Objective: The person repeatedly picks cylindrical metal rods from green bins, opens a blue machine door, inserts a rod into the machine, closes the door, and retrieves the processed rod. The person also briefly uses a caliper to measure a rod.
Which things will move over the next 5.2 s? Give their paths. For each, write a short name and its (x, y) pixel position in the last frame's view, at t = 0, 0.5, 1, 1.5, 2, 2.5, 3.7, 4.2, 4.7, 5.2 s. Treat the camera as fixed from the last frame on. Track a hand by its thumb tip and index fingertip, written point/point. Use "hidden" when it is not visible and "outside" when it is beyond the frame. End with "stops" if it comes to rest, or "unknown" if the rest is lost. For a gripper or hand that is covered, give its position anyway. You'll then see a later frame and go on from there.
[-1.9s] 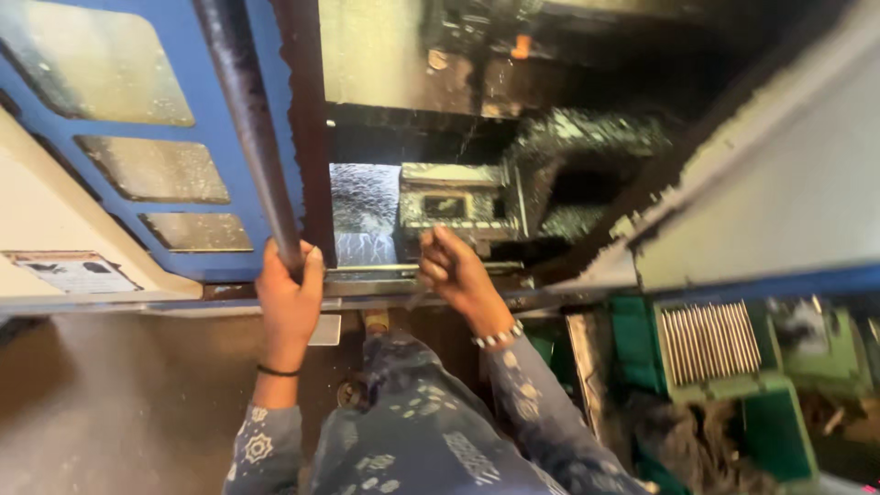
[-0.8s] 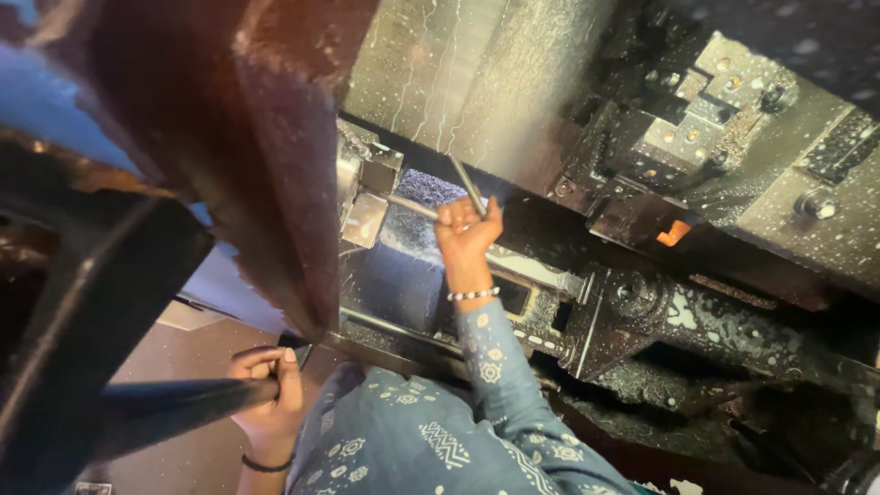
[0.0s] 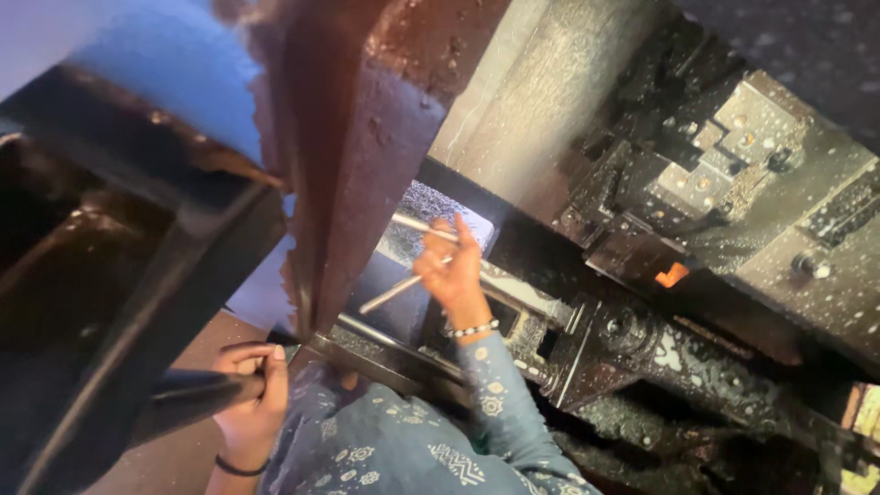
blue sliding machine door with windows: (206, 206) (215, 219) (236, 223) (237, 221) (246, 226) (235, 244) hidden hidden hidden (453, 337)
cylindrical metal rod: (396, 290) (397, 274) hidden hidden hidden (414, 209) hidden hidden hidden hidden
cylindrical metal rod: (425, 228) (436, 224) hidden hidden hidden (397, 318) hidden hidden hidden outside
left hand: (279, 352)/(266, 349) (280, 353)/(265, 349) (282, 354)/(284, 362) (283, 356)/(284, 374) (281, 355)/(282, 354) (279, 350)/(269, 352) unknown
right hand: (456, 213)/(443, 227) (466, 222)/(451, 234) (448, 212)/(436, 232) (387, 252)/(411, 226) (388, 257)/(418, 223) (430, 268)/(445, 224) outside outside outside outside

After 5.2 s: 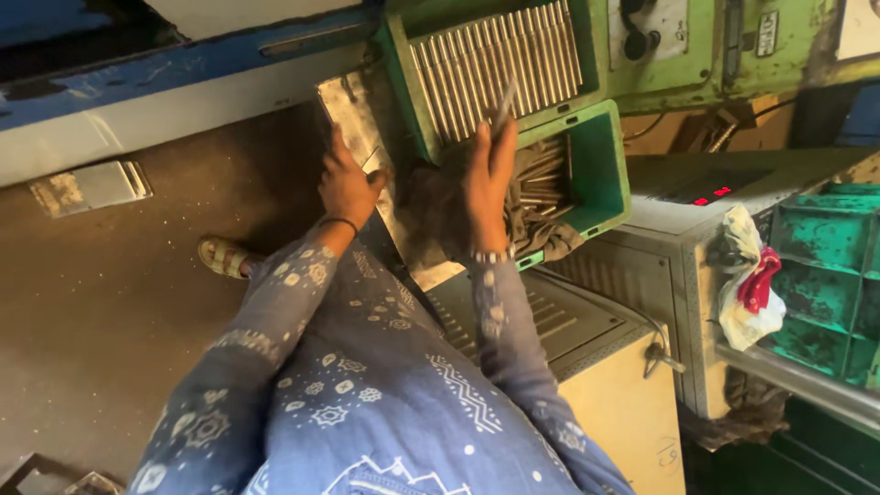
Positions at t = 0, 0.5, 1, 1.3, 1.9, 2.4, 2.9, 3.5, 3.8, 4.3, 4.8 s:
cylindrical metal rod: (503, 107) (427, 227) (408, 225) (407, 228) (405, 229) (423, 235) (418, 90) hidden hidden hidden hidden
small flat metal gauge: hidden (345, 175) (384, 188) (389, 199) (395, 208) (363, 190) (360, 176) hidden hidden hidden hidden
left hand: (383, 172)/(329, 125) (348, 178)/(331, 162) (373, 200)/(377, 177) (378, 211)/(383, 188) (383, 220)/(388, 197) (357, 199)/(356, 187) (336, 198)/(326, 172) (224, 247)/(220, 236) (149, 293)/(149, 282) (76, 361)/(91, 346) outside
right hand: (480, 131)/(490, 120) (426, 240)/(426, 237) (411, 234)/(417, 238) (408, 238)/(413, 242) (405, 237)/(405, 238) (406, 225)/(411, 236) (399, 103)/(427, 68) (413, 84)/(451, 31) (420, 78)/(450, 12) (110, 309)/(99, 287) outside

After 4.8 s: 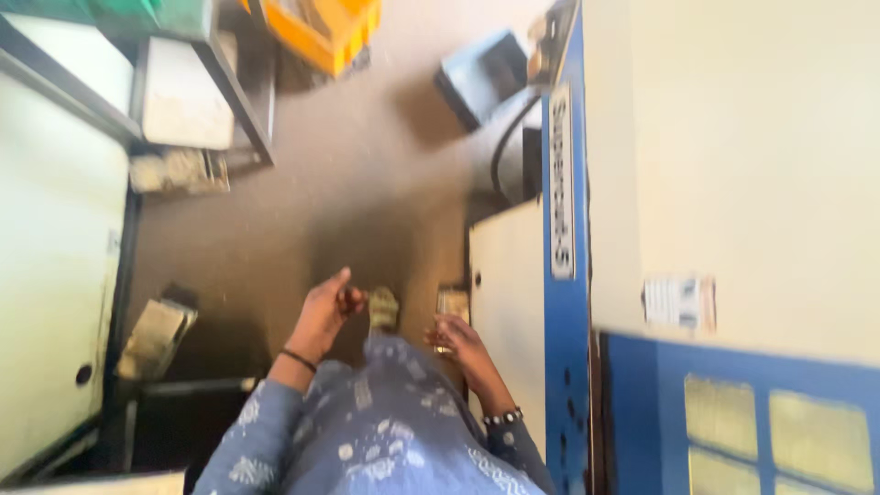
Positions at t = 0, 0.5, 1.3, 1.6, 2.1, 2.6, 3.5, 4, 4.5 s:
left hand: (343, 272)/(339, 292) (282, 241)/(284, 255) (144, 118)/(156, 130) (98, 107)/(109, 107) (68, 75)/(87, 78) (53, 83)/(72, 83) outside outside outside
right hand: (443, 322)/(434, 318) (402, 204)/(397, 201) (204, 51)/(194, 49) outside outside outside outside outside outside

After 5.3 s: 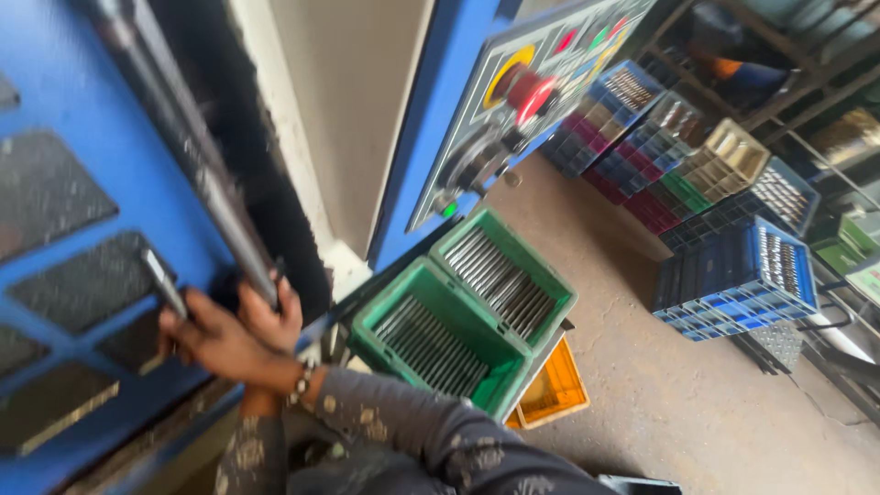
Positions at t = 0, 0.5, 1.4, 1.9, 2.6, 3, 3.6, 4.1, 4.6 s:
cylindrical metal rod: (165, 286) (174, 289) (146, 328) (158, 331) (182, 303) (181, 308) (176, 320) (156, 326) (155, 321)
left hand: (284, 284)/(268, 280) (279, 277)/(263, 271) (271, 280)/(254, 276) (272, 269)/(251, 264) (274, 261)/(257, 258) (276, 264)/(260, 261) (270, 270)/(253, 266) stops
right hand: (166, 320)/(173, 332) (176, 315)/(166, 322) (160, 355)/(165, 364) (169, 353)/(183, 364) (178, 341)/(192, 334) (179, 349)/(193, 339) (173, 362)/(188, 351) (169, 359)/(170, 352) (175, 348)/(162, 339)

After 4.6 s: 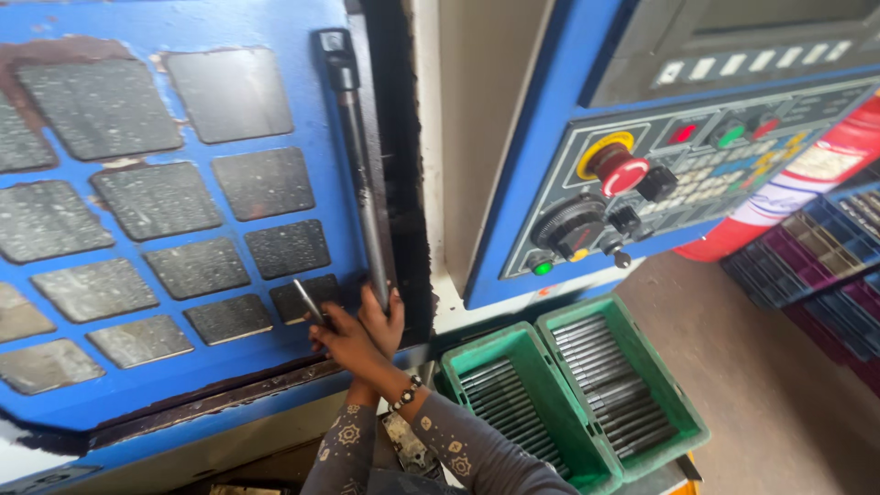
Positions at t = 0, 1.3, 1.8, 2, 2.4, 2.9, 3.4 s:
cylindrical metal rod: (309, 304) (302, 333) (305, 330) (307, 325) (306, 341) (303, 335) (370, 330)
left hand: (393, 292)/(383, 282) (393, 290)/(380, 280) (399, 290)/(386, 280) (399, 289)/(383, 279) (399, 292)/(383, 282) (397, 297)/(384, 288) (404, 472)/(400, 414)
right hand: (313, 329)/(309, 319) (314, 346)/(303, 333) (316, 349)/(304, 337) (315, 349)/(303, 338) (313, 355)/(302, 341) (311, 357)/(299, 344) (342, 341)/(343, 324)

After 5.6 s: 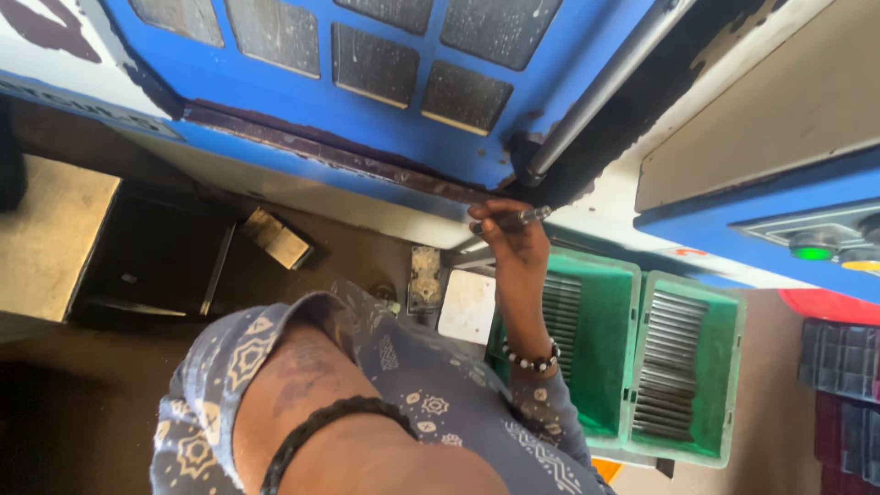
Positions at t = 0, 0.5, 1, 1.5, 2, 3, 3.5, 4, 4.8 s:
cylindrical metal rod: (514, 220) (509, 218) (503, 217) (488, 212) (524, 220) (484, 231) (488, 226) (475, 229) (462, 230)
right hand: (485, 222)/(490, 206) (483, 224)/(488, 205) (479, 223)/(484, 205) (464, 218)/(467, 202) (500, 219)/(507, 202) (464, 240)/(466, 224) (468, 238)/(470, 220) (455, 238)/(456, 221) (446, 236)/(446, 224)

